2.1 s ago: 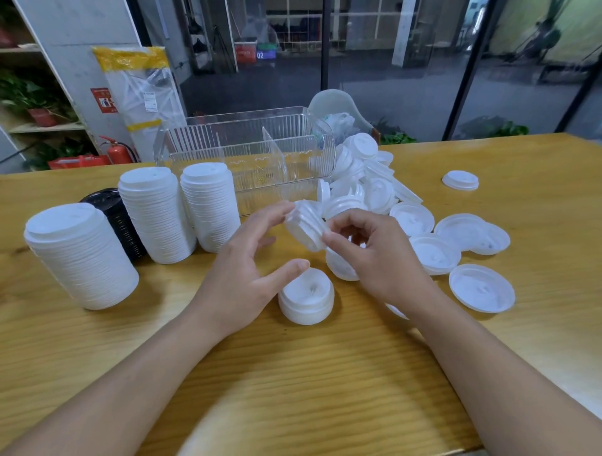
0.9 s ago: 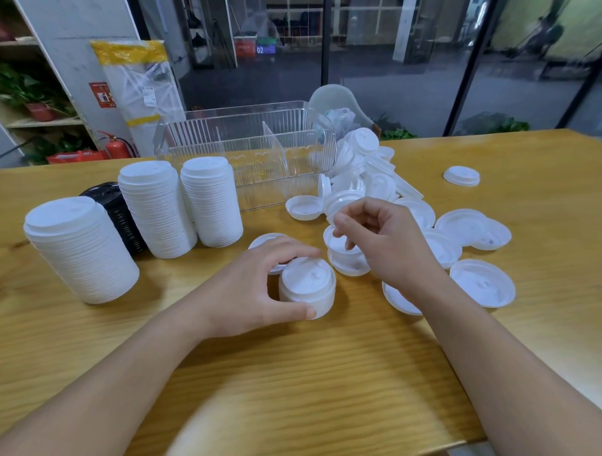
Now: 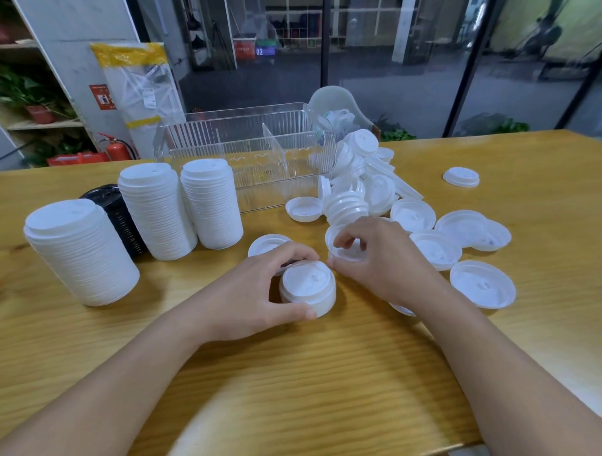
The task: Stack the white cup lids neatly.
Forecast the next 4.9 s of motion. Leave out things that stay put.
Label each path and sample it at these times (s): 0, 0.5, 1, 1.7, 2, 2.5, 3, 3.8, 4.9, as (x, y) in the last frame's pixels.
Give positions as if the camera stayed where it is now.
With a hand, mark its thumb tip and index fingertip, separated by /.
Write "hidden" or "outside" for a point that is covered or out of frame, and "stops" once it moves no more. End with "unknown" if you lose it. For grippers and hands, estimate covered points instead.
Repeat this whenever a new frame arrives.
white cup lid: (343, 242) (332, 241) (320, 246) (304, 258) (308, 277) (308, 280) (308, 280) (308, 280) hidden
white cup lid: (269, 248) (269, 248) (269, 248) (269, 248) (269, 248) (269, 248) (268, 253) (290, 237) (307, 274)
left hand: (311, 312)/(317, 260) (321, 297)/(320, 245) (309, 274)/(314, 213) (305, 287)/(306, 238) (309, 307)/(314, 258) (309, 312)/(318, 257) (281, 277)/(273, 262) (291, 233)/(293, 206) (312, 296)/(322, 254)
right hand: (326, 261)/(335, 249) (344, 245)/(342, 252) (343, 224)/(331, 230) (342, 226)/(335, 226) (338, 230)/(335, 232) (334, 234)/(333, 238) (332, 238)/(332, 241) (318, 243)/(318, 236) (334, 218)/(334, 221)

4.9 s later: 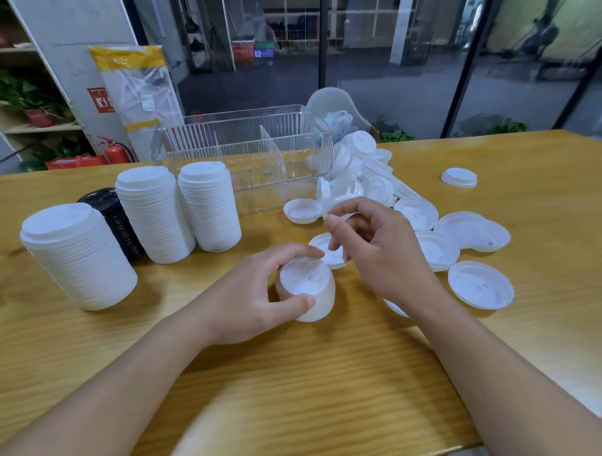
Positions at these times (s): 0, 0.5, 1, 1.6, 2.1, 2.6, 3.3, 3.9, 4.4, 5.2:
white cup lid: (305, 277) (307, 281) (302, 276) (299, 271) (296, 269) (296, 269) hidden hidden hidden hidden
white cup lid: (328, 250) (328, 250) (328, 250) (329, 247) (326, 229) (319, 225) (298, 270) stops
white cup lid: hidden hidden hidden hidden hidden hidden (341, 216) (340, 217) (322, 239) (319, 216)
short stack of white lids: (307, 297) (307, 297) (302, 292) (300, 287) (295, 285) stops
left hand: (310, 298)/(320, 257) (316, 311)/(325, 254) (310, 318)/(305, 233) (322, 287)/(310, 247) (313, 264)/(305, 222) (313, 309)/(286, 203) (317, 312)/(282, 207) (319, 289)/(310, 240) (319, 290)/(310, 242) (298, 248)/(292, 214)
right hand: (331, 220)/(332, 223) (323, 233)/(326, 237) (302, 294)/(298, 252) (330, 260)/(336, 263) (353, 212)/(345, 207) (322, 238)/(330, 214) (303, 291)/(306, 255) (342, 222)/(340, 192) (336, 248)/(332, 249) (338, 224)/(338, 213)

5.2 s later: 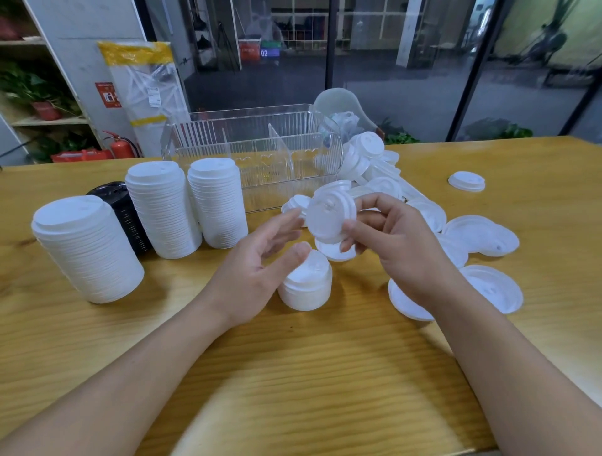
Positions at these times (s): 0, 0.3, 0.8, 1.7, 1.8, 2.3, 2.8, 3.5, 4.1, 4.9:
white cup lid: (330, 215) (322, 229) (310, 261) (305, 263) (305, 263) (305, 263) (305, 263) (305, 263) hidden hidden
white cup lid: (336, 249) (336, 249) (336, 249) (337, 242) (337, 242) (339, 223) (336, 223) (326, 238) (306, 262) (286, 247)
short stack of white lids: (306, 286) (306, 286) (306, 286) (306, 286) (306, 286) (306, 286) (306, 286) (306, 286) (306, 286) (287, 262)
left hand: (307, 247)/(301, 213) (301, 263)/(301, 211) (319, 305)/(292, 202) (329, 294)/(310, 219) (334, 289)/(318, 232) (329, 283)/(312, 225) (320, 267)/(317, 217) (328, 303)/(304, 213) (327, 306)/(304, 208) (306, 266)/(295, 229)
right hand: (348, 224)/(348, 213) (329, 251)/(332, 199) (310, 281)/(313, 243) (345, 257)/(339, 243) (346, 261)/(340, 250) (361, 211)/(357, 211) (342, 221)/(352, 210) (321, 253)/(333, 205) (313, 280)/(315, 221) (311, 226)/(314, 195)

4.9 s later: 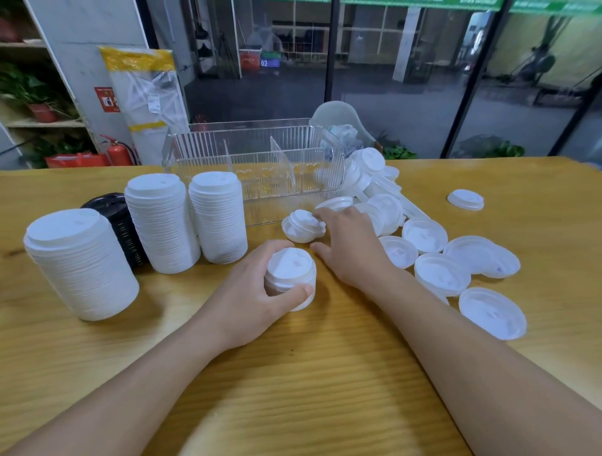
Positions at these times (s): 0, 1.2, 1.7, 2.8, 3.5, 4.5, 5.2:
white cup lid: (309, 223) (334, 259) (329, 261) (294, 266) (296, 271) (296, 271) hidden
white cup lid: (298, 231) (298, 231) (298, 231) (298, 231) (312, 245) (320, 233) (300, 268)
left hand: (308, 285)/(298, 247) (310, 291)/(293, 255) (308, 296)/(292, 245) (319, 296)/(305, 252) (315, 294)/(302, 257) (312, 307)/(287, 213) (323, 306)/(275, 210)
right hand: (312, 242)/(316, 211) (316, 264)/(349, 247) (315, 267)/(332, 223) (303, 251)/(305, 232) (316, 257)/(317, 241) (316, 249)/(320, 209) (296, 289)/(299, 247)

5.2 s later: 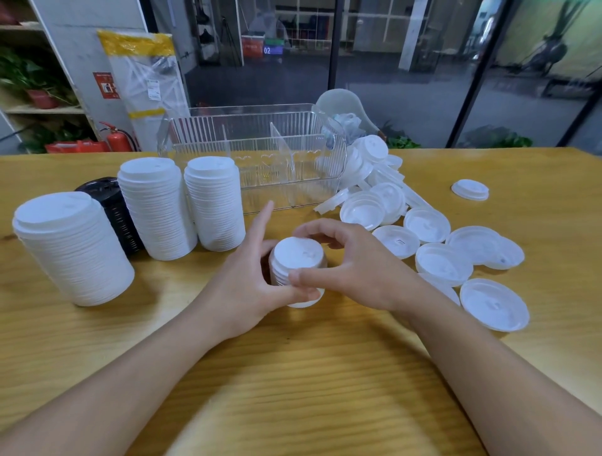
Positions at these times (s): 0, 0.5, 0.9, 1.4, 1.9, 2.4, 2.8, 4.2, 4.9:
white cup lid: (362, 211) (362, 211) (360, 210) (332, 230) (319, 216) (314, 221) (294, 252) (299, 253) (299, 253)
white cup lid: hidden hidden hidden hidden hidden hidden (321, 213) (333, 236) (318, 210)
white cup lid: hidden hidden hidden hidden hidden hidden (364, 208) (337, 212) (339, 246)
left hand: (320, 296)/(273, 197) (323, 300)/(290, 210) (319, 281)/(307, 231) (314, 272)/(301, 228) (309, 273)/(308, 214) (310, 292)/(282, 202) (319, 290)/(273, 195) (318, 287)/(303, 235) (298, 254)/(309, 210)
right hand: (293, 278)/(297, 236) (295, 267)/(296, 230) (349, 240)/(357, 211) (347, 212)/(349, 200) (321, 244)/(324, 191) (317, 237)/(318, 215) (296, 271)/(295, 247) (337, 244)/(342, 245) (326, 230)/(334, 187)

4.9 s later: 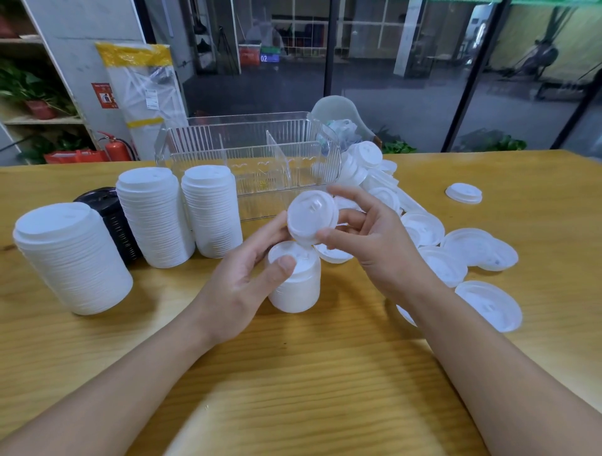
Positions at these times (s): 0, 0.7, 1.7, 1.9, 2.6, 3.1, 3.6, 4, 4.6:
white cup lid: (312, 216) (296, 251) (295, 253) (295, 253) (295, 253) (295, 253) hidden hidden hidden
white cup lid: (335, 252) (335, 252) (335, 245) (334, 245) (335, 225) (322, 210) (300, 244) (294, 250) (295, 252)
left hand: (293, 260)/(303, 216) (315, 291)/(278, 209) (299, 266)/(293, 236) (299, 264)/(292, 234) (289, 250)/(288, 217) (298, 262)/(298, 217) (311, 289)/(278, 208) (311, 285)/(275, 206) (306, 271)/(295, 233)
right hand: (321, 236)/(328, 193) (286, 267)/(302, 239) (350, 261)/(339, 245) (320, 261)/(334, 250) (344, 221)/(338, 197) (329, 224)/(331, 190) (307, 251)/(308, 233) (303, 264)/(304, 240) (322, 246)/(326, 213)

